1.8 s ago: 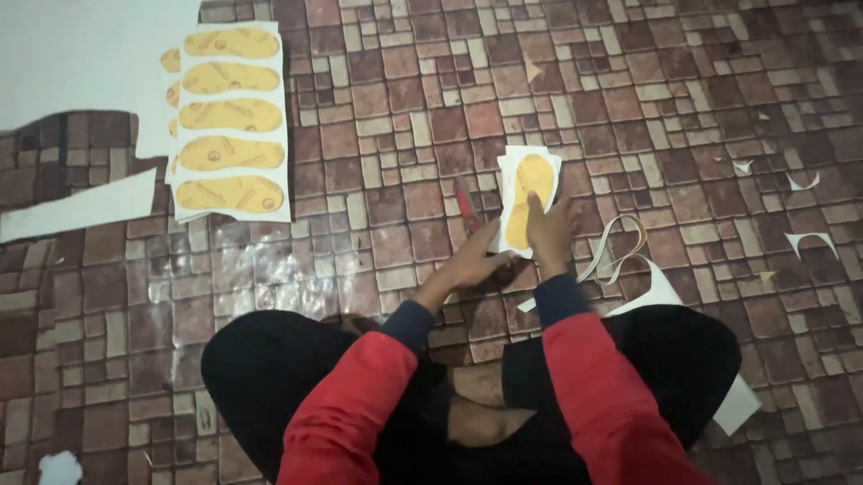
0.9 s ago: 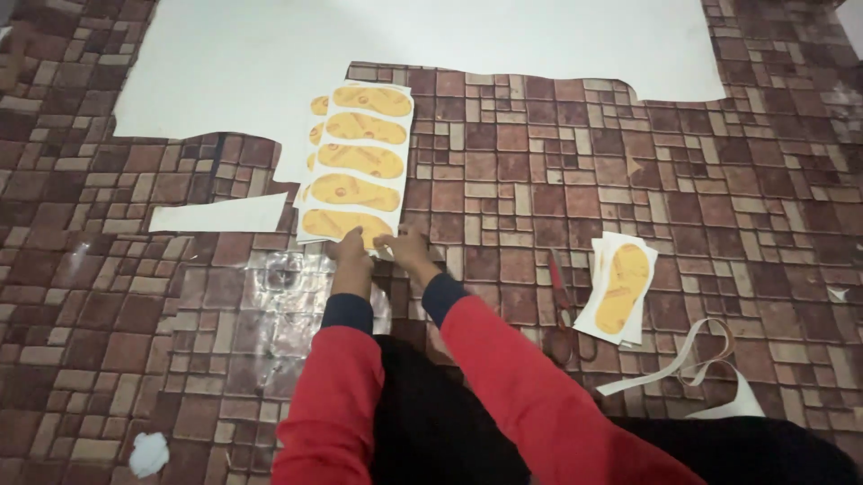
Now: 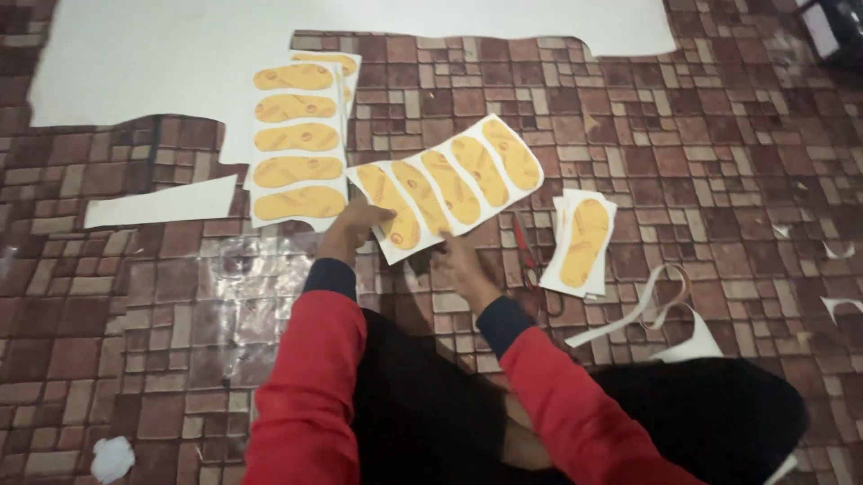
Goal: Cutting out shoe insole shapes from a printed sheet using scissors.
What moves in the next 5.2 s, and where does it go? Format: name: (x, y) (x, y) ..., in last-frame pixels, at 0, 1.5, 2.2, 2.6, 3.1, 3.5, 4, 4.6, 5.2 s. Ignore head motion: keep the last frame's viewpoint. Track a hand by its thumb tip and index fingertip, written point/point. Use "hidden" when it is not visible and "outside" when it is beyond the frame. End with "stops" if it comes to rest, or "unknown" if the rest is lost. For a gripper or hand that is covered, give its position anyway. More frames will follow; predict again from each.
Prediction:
red-handled scissors: (529, 264) (529, 264) (529, 264) (529, 264) (550, 293) (550, 298) (513, 327) (519, 312) (521, 298)
stack of cut yellow insoles: (583, 244) (694, 243) (701, 253) stops
white sheet of yellow insoles: (449, 186) (458, 209) (462, 204) (534, 186) (540, 228) (541, 225) (549, 219) stops
left hand: (404, 213)/(383, 202) (394, 225)/(375, 219) (411, 220)/(400, 203) (475, 216)/(443, 188) (470, 245)/(445, 225) (467, 245)/(449, 233) (488, 242)/(466, 235) (485, 243)/(470, 238) (482, 249)/(471, 247)
right hand: (437, 229)/(441, 231) (650, 247)/(671, 219) (527, 207)/(543, 184) (606, 185)/(628, 176) (533, 308)/(545, 274) (540, 316)/(558, 281) (505, 321)/(495, 346) (516, 299)/(505, 331) (536, 305)/(522, 318)

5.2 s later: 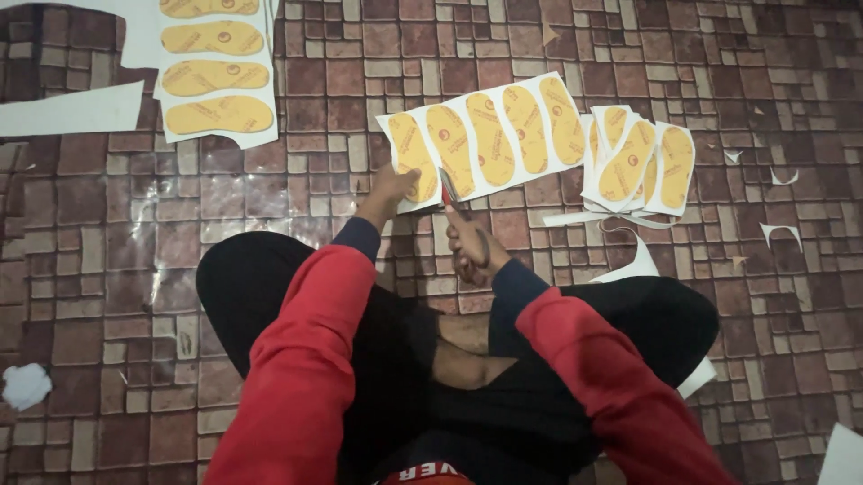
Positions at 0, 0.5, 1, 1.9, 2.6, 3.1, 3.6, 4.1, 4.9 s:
red-handled scissors: (452, 212) (458, 192) (452, 183) (444, 173) (477, 174) (480, 173) (440, 235) (452, 208) (461, 203)
white sheet of yellow insoles: (488, 139) (489, 141) (489, 147) (490, 155) (512, 154) (511, 150) (482, 142) (483, 143) (491, 149)
single yellow insole cutout: hidden hidden hidden hidden (393, 172) (395, 140) (395, 157) stops
left hand: (423, 169)/(414, 168) (417, 174)/(412, 173) (422, 181)/(415, 183) (426, 186)/(421, 184) (410, 200)/(386, 185) (409, 172)/(387, 150) (419, 157)/(411, 163) (427, 158)/(412, 162) (441, 170)/(425, 172)
right hand: (468, 219)/(454, 233) (446, 192)/(459, 226) (441, 184)/(453, 215) (422, 163)/(435, 206) (455, 203)/(481, 199) (453, 196)/(471, 202) (427, 227)/(421, 265) (435, 203)/(432, 241) (451, 196)/(451, 230)

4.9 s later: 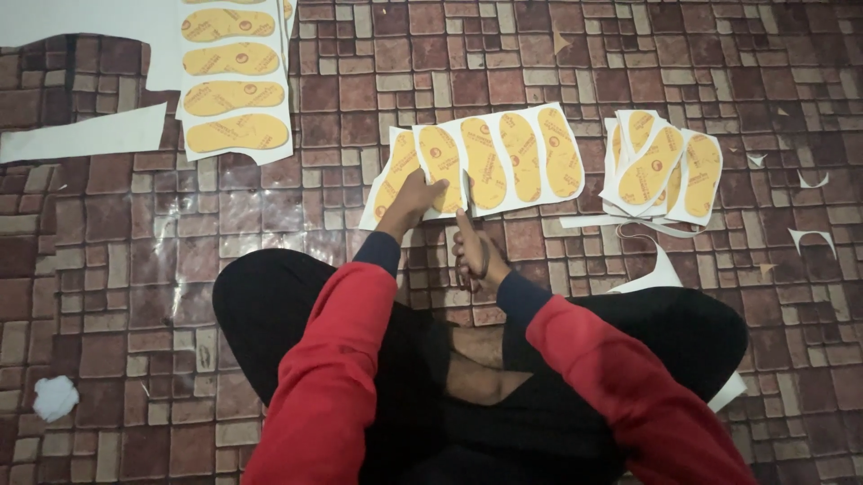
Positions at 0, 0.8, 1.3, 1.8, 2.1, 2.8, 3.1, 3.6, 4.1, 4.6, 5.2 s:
red-handled scissors: (468, 216) (472, 206) (475, 200) (483, 184) (489, 179) (515, 187) (508, 189) (474, 227) (479, 213) (473, 216) (473, 208)
white sheet of yellow insoles: (499, 160) (505, 166) (507, 171) (512, 175) (539, 179) (547, 191) (547, 190) (488, 157) (484, 152) (484, 156) (482, 160)
single yellow insole cutout: hidden hidden hidden hidden (453, 185) (411, 173) (410, 165) stops
left hand: (450, 182)/(433, 184) (451, 181)/(436, 191) (452, 185)/(437, 197) (448, 182)/(436, 190) (454, 189)/(429, 170) (416, 188)/(396, 180) (453, 187)/(434, 174) (436, 172)/(434, 174) (456, 169)/(445, 178) (448, 172)/(438, 179) (445, 176)/(434, 182)
right hand: (459, 208)/(459, 242) (464, 196)/(461, 232) (469, 183)/(463, 225) (474, 175)/(478, 208) (480, 178)/(490, 207) (492, 209)/(523, 212) (504, 217)/(518, 213) (456, 218)/(452, 248) (476, 201)/(455, 240) (471, 209)/(462, 245) (468, 205)/(468, 240)

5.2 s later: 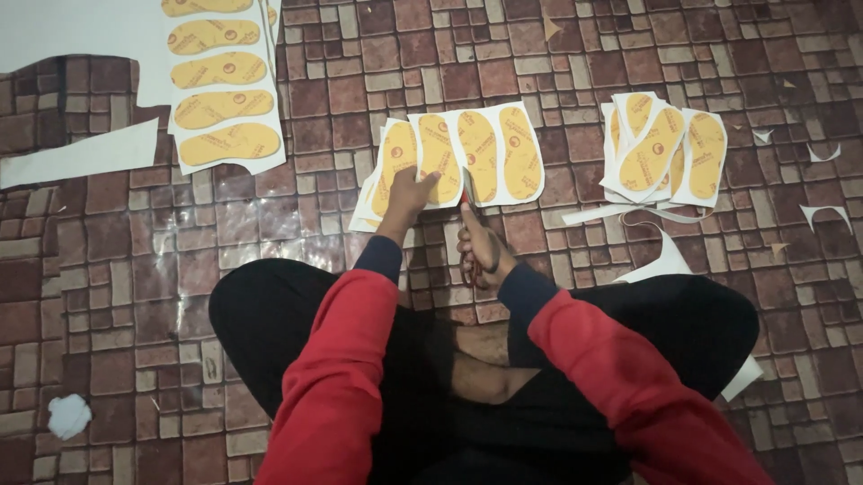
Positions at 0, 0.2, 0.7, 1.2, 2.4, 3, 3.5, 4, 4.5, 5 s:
red-handled scissors: (469, 205) (468, 205) (470, 197) (473, 195) (499, 188) (498, 192) (454, 235) (467, 216) (469, 216) (476, 203)
white sheet of yellow insoles: (477, 155) (476, 158) (480, 166) (484, 174) (515, 200) (514, 197) (448, 149) (459, 154) (461, 159) (469, 168)
single yellow insole cutout: hidden hidden hidden hidden (422, 181) (394, 179) stops
left hand: (440, 173)/(430, 180) (436, 175)/(426, 182) (439, 179)/(431, 186) (440, 190)/(420, 187) (423, 199)/(408, 195) (467, 204)/(456, 210) (436, 170)/(423, 175) (443, 172)/(430, 179) (445, 176)/(432, 182) (452, 186)/(440, 193)
right hand: (464, 203)/(466, 238) (463, 203)/(466, 236) (460, 195)/(467, 231) (464, 191)/(467, 227) (475, 192)/(486, 218) (476, 222)/(506, 220) (445, 234)/(444, 268) (448, 213)/(449, 238) (454, 214)/(457, 255) (468, 196)/(465, 237)

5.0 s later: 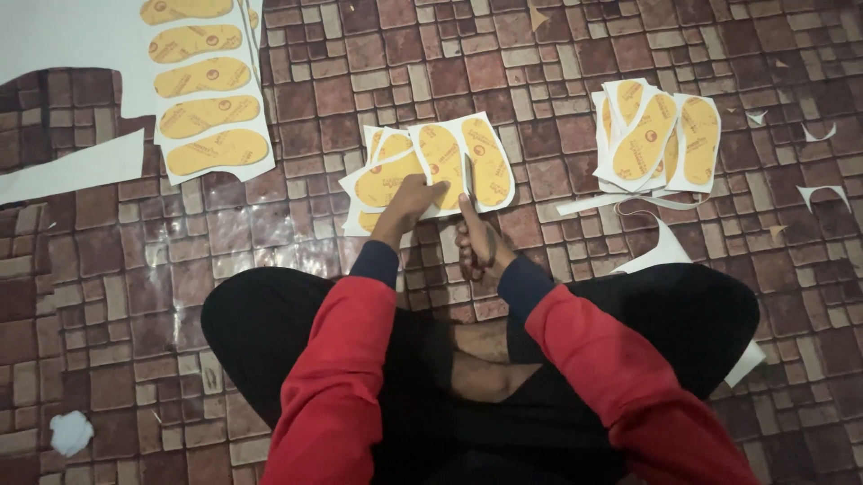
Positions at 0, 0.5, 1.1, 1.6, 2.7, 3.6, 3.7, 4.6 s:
red-handled scissors: (471, 199) (474, 195) (476, 187) (488, 182) (490, 195) (482, 180) (480, 174) (491, 168)
white sheet of yellow insoles: (462, 164) (464, 166) (462, 172) (473, 192) (439, 158) (441, 177) (429, 162) (464, 173)
left hand: (447, 183)/(435, 191) (453, 188)/(442, 196) (438, 191)/(429, 199) (436, 207)/(426, 215) (425, 188)/(410, 144) (431, 202)/(408, 174) (415, 188)/(384, 158) (464, 192)/(460, 176)
right hand: (463, 193)/(462, 234) (469, 188)/(468, 226) (484, 207)/(477, 219) (475, 174)/(479, 211) (461, 201)/(465, 225) (482, 213)/(494, 188) (477, 201)/(493, 183) (465, 199)/(476, 170)

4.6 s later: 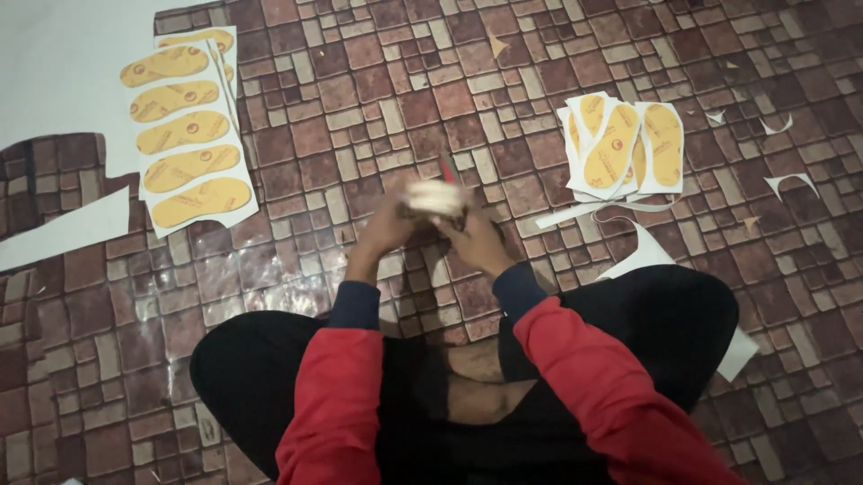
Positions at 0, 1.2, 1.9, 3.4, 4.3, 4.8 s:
red-handled scissors: (449, 175) (449, 175) (449, 175) (449, 175) (473, 214) (440, 266)
white sheet of yellow insoles: (434, 199) (637, 132) (626, 151) stops
white sheet of yellow insoles: (185, 133) (185, 133) (185, 133) (303, 134) (425, 147) (454, 159)
left hand: (436, 217)/(432, 202) (632, 151)/(599, 129) (491, 173)/(473, 160) (294, 190)/(274, 197) (401, 201)/(365, 180) (411, 208)/(385, 190)
right hand: (438, 224)/(447, 195) (633, 146)/(660, 135) (491, 166)/(501, 133) (286, 216)/(308, 188) (470, 242)/(481, 210) (426, 267)/(435, 293)

